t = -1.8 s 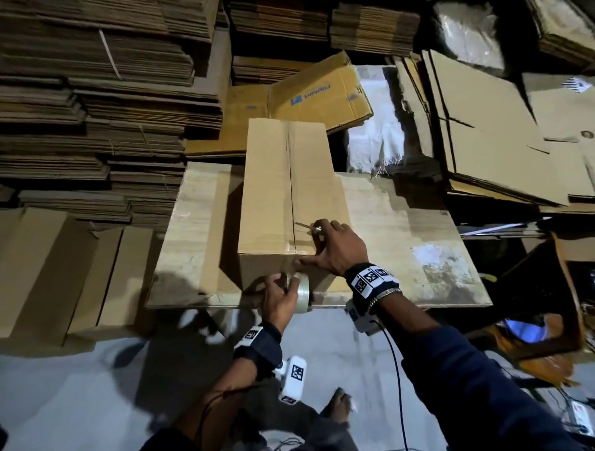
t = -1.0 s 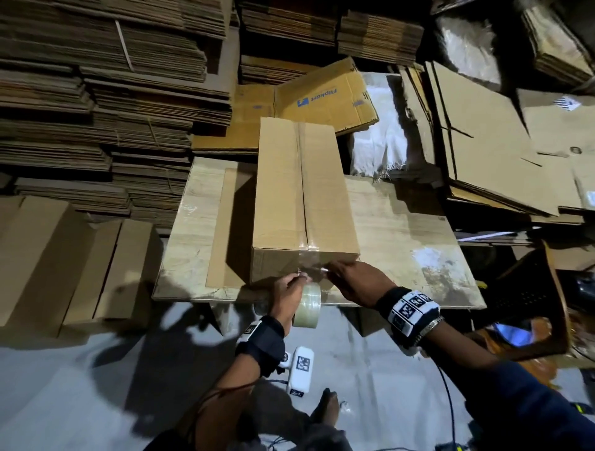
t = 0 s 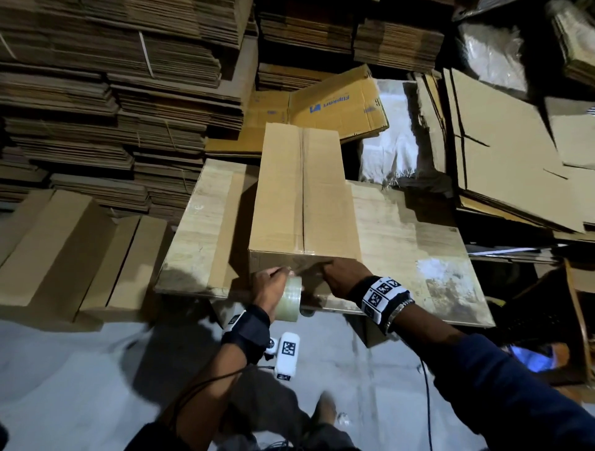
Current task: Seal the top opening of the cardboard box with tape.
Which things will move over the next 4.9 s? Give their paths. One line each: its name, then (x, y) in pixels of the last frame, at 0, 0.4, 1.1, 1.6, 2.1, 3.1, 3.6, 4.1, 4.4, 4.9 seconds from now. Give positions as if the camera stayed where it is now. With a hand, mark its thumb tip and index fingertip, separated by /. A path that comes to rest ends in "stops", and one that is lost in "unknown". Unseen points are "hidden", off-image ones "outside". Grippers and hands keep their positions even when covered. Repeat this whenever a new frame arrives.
clear tape roll: (289, 299) (275, 304) (263, 305) (267, 292) (280, 280) (219, 248) (231, 251) stops
small knife: (317, 266) (316, 250) (302, 240) (305, 210) stops
left hand: (290, 271)/(294, 276) (279, 277)/(284, 279) (274, 275)/(275, 279) (280, 276)/(279, 267) (301, 265)/(293, 257) (246, 243)/(223, 239) (246, 242)/(233, 252) stops
right hand: (332, 276)/(328, 274) (320, 258)/(324, 246) (303, 270)/(311, 219) (314, 221)/(315, 206) (289, 249)/(287, 247) (366, 249)/(365, 254) (356, 257)/(352, 260) (271, 231)/(273, 215) (241, 248)/(243, 223) (263, 254)/(264, 229)

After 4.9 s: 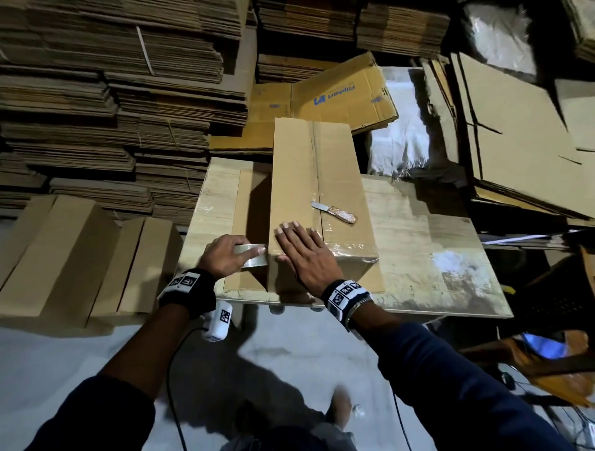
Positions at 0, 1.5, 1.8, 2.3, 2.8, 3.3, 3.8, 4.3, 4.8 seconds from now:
clear tape roll: (249, 256) (282, 271) (280, 271) (274, 275) (257, 275) (246, 286) (248, 285) (243, 275) (249, 284)
small knife: (334, 212) (334, 212) (334, 212) (353, 200) (287, 233) (260, 264) (259, 266) (273, 272) (287, 236)
left hand: (264, 247)/(251, 257) (294, 260)/(277, 274) (293, 259)/(274, 276) (285, 274)/(280, 273) (285, 267)/(259, 275) (272, 269)/(272, 271) (274, 266)/(272, 269) (264, 255)/(263, 260) (269, 261)/(267, 266)
right hand: (284, 257)/(283, 231) (323, 257)/(328, 235) (348, 233)/(350, 223) (350, 220)/(356, 217) (291, 256)/(306, 250) (286, 281)/(288, 278) (286, 282)/(288, 277) (295, 300)/(294, 290) (285, 257)/(311, 242)

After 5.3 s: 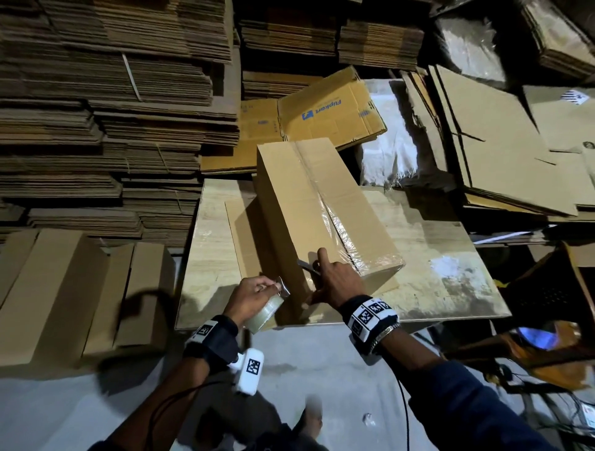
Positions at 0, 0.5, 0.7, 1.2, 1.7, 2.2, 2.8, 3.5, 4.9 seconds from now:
brown cardboard box: (318, 218) (320, 219) (319, 218) (318, 225) (328, 239) (317, 236) (333, 246) stops
clear tape roll: (264, 311) (281, 295) (283, 282) (293, 275) (307, 286) (296, 273) (268, 184) (276, 149) (243, 171)
small knife: (311, 268) (317, 272) (321, 267) (394, 243) (391, 247) (369, 222) (336, 177) hidden (339, 183)
left hand: (281, 284)/(278, 290) (289, 273)/(292, 272) (289, 254)/(286, 260) (310, 261)/(287, 257) (329, 273)/(301, 265) (322, 257)/(296, 253) (279, 174)/(276, 167) (292, 136)/(287, 131) (254, 159)/(238, 173)
right hand: (305, 305)/(321, 263) (306, 299)/(323, 265) (317, 297)/(325, 263) (374, 253)/(396, 257) (373, 276)/(386, 244) (357, 239)/(370, 223) (338, 187)/(341, 180) (285, 130)/(287, 131) (324, 146)/(328, 153)

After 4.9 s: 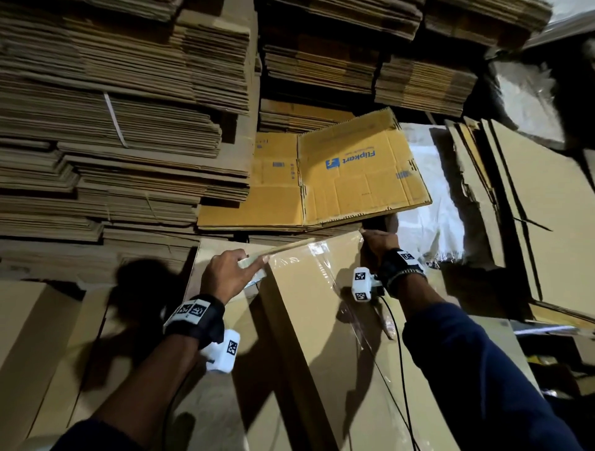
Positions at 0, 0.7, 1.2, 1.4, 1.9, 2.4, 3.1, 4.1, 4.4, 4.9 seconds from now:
clear tape roll: (249, 272) (245, 274) (251, 275) (251, 277) (250, 279) (252, 279) (256, 291) (247, 298) (237, 306) (235, 307)
small knife: (386, 321) (386, 321) (386, 321) (386, 321) (386, 321) (388, 318) (390, 315) (292, 276) (268, 273) (271, 296)
left hand: (266, 257)/(242, 272) (258, 259)/(249, 268) (265, 257)/(240, 276) (265, 257)/(242, 276) (266, 256)/(248, 268) (262, 265)/(253, 274) (272, 261)/(247, 280) (270, 286)/(253, 286) (259, 289)/(256, 282) (258, 289)/(257, 290)
right hand: (357, 230)/(360, 236) (257, 259)/(270, 241) (314, 240)/(342, 229) (328, 230)/(352, 226) (331, 232)/(347, 246) (263, 253)/(271, 262) (379, 323)/(402, 305) (298, 293)/(300, 275) (282, 296)/(276, 277) (279, 313)/(278, 298)

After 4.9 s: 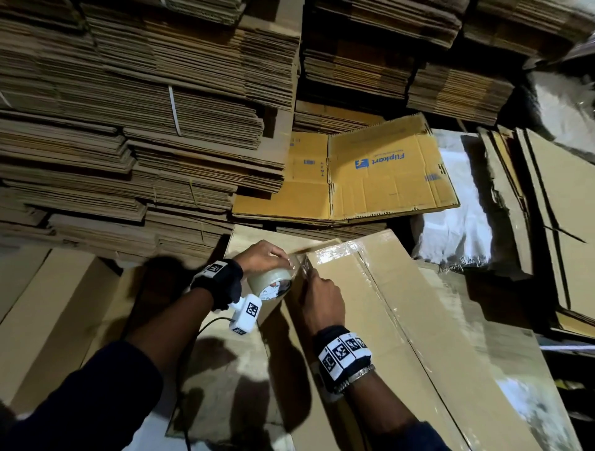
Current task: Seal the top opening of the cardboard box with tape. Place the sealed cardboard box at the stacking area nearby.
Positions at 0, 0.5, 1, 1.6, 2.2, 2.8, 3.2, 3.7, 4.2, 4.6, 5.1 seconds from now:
clear tape roll: (270, 282) (266, 277) (264, 290) (276, 285) (448, 266) outside (523, 389) (517, 394) hidden hidden hidden
small knife: (307, 270) (306, 285) (315, 252) (333, 226) (465, 284) (550, 387) (535, 408) (527, 417) hidden hidden hidden
left hand: (291, 267)/(289, 269) (284, 258)/(281, 260) (275, 268)/(276, 270) (284, 261)/(285, 263) (458, 259)/(424, 259) outside (530, 406)/(532, 398) (545, 429)/(533, 395) (552, 330)/(528, 306) (387, 267)/(360, 253) (384, 270)/(319, 238)
right hand: (311, 288)/(310, 276) (306, 297)/(316, 290) (302, 248)/(336, 241) (311, 253)/(344, 226) (449, 273)/(462, 279) (566, 401)/(555, 407) (556, 421)/(554, 425) (553, 426)/(545, 424) (540, 333)/(536, 341) (423, 268)/(424, 278) (400, 257)/(407, 258)

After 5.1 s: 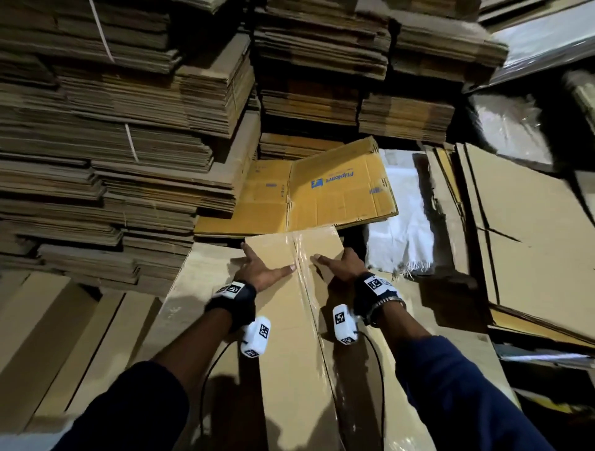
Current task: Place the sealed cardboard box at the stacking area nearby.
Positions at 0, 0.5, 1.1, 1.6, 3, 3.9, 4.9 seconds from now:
brown cardboard box: (314, 339) (332, 281) (356, 344) (346, 342) (312, 331) (298, 307) (300, 287)
left hand: (295, 266)/(240, 241) (339, 215)/(232, 163) (353, 300)/(246, 242) (353, 274)/(249, 233) (280, 369)/(267, 350) (264, 303)/(248, 274) (259, 255)/(246, 231)
right hand: (310, 254)/(330, 259) (368, 195)/(403, 191) (449, 257)/(425, 263) (398, 264)/(413, 258) (372, 352)/(382, 354) (345, 311)/(354, 311) (320, 176)/(335, 183)

